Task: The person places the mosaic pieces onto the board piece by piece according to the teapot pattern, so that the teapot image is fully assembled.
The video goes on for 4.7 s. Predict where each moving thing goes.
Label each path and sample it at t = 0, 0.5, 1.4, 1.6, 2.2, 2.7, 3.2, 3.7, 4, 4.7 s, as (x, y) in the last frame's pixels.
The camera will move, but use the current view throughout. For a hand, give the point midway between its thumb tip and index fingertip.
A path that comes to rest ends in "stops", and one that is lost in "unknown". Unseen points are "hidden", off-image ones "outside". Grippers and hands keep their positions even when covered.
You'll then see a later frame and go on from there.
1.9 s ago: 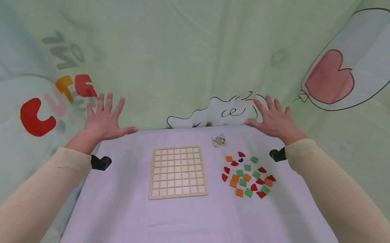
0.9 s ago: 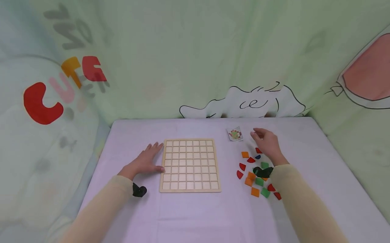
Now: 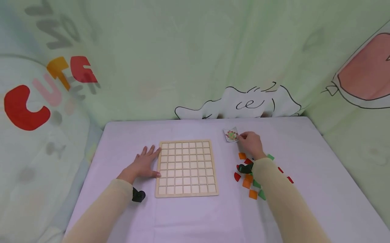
teapot pattern card: (231, 135) (231, 137) (223, 149) (221, 150) stops
blue semicircle tile: (255, 158) (255, 158) (255, 158) (255, 158) (255, 158) (254, 158) (254, 158) (253, 157) (253, 156) (236, 148)
right hand: (248, 138) (249, 140) (240, 151) (239, 153) (239, 156) (258, 149) (265, 162) (263, 160) (262, 157) (246, 148)

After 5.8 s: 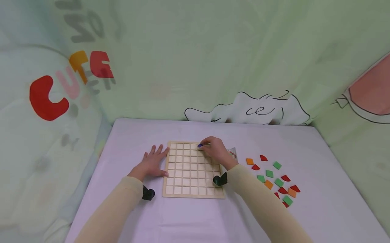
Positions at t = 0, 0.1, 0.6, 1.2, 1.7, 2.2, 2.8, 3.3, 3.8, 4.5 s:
right hand: (209, 146) (206, 147) (203, 147) (204, 147) (236, 141) (265, 158) (263, 162) (263, 169) (264, 167) (256, 173)

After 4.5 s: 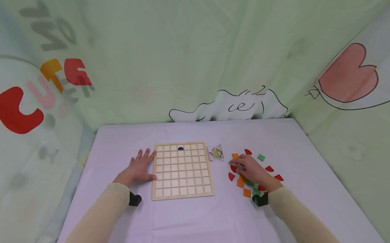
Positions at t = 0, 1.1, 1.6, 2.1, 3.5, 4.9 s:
red quarter-circle tile: (233, 168) (225, 159) (189, 153) (176, 153) stops
right hand: (242, 167) (232, 159) (199, 153) (186, 153) (184, 152) (244, 149)

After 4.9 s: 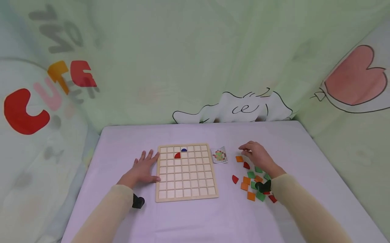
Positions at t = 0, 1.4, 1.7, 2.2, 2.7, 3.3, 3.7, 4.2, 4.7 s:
orange square tile: (239, 159) (236, 153) (228, 149) (212, 146) (197, 149) (186, 154) (184, 155) stops
right hand: (248, 152) (246, 154) (239, 151) (222, 147) (207, 150) (196, 154) stops

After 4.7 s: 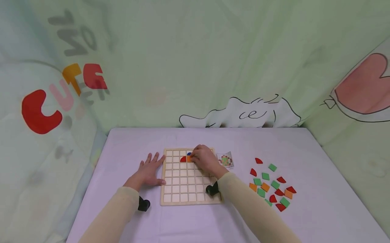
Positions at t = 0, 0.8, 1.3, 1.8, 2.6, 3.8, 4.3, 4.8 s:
red quarter-circle tile: (253, 173) (253, 173) (253, 173) (253, 171) (253, 164) (200, 156) (197, 158) (196, 158)
right hand: (200, 158) (243, 150) (263, 164) (261, 173) (260, 166) (208, 157) stops

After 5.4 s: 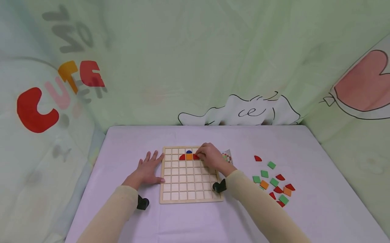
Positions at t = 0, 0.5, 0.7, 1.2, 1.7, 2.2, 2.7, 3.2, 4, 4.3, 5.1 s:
green square tile: (271, 165) (271, 165) (271, 165) (271, 165) (272, 164) (267, 159) (239, 148) (211, 149) (185, 163) stops
right hand: (207, 155) (236, 149) (254, 149) (280, 159) (281, 167) (276, 161) (250, 149) (221, 150) (195, 162) stops

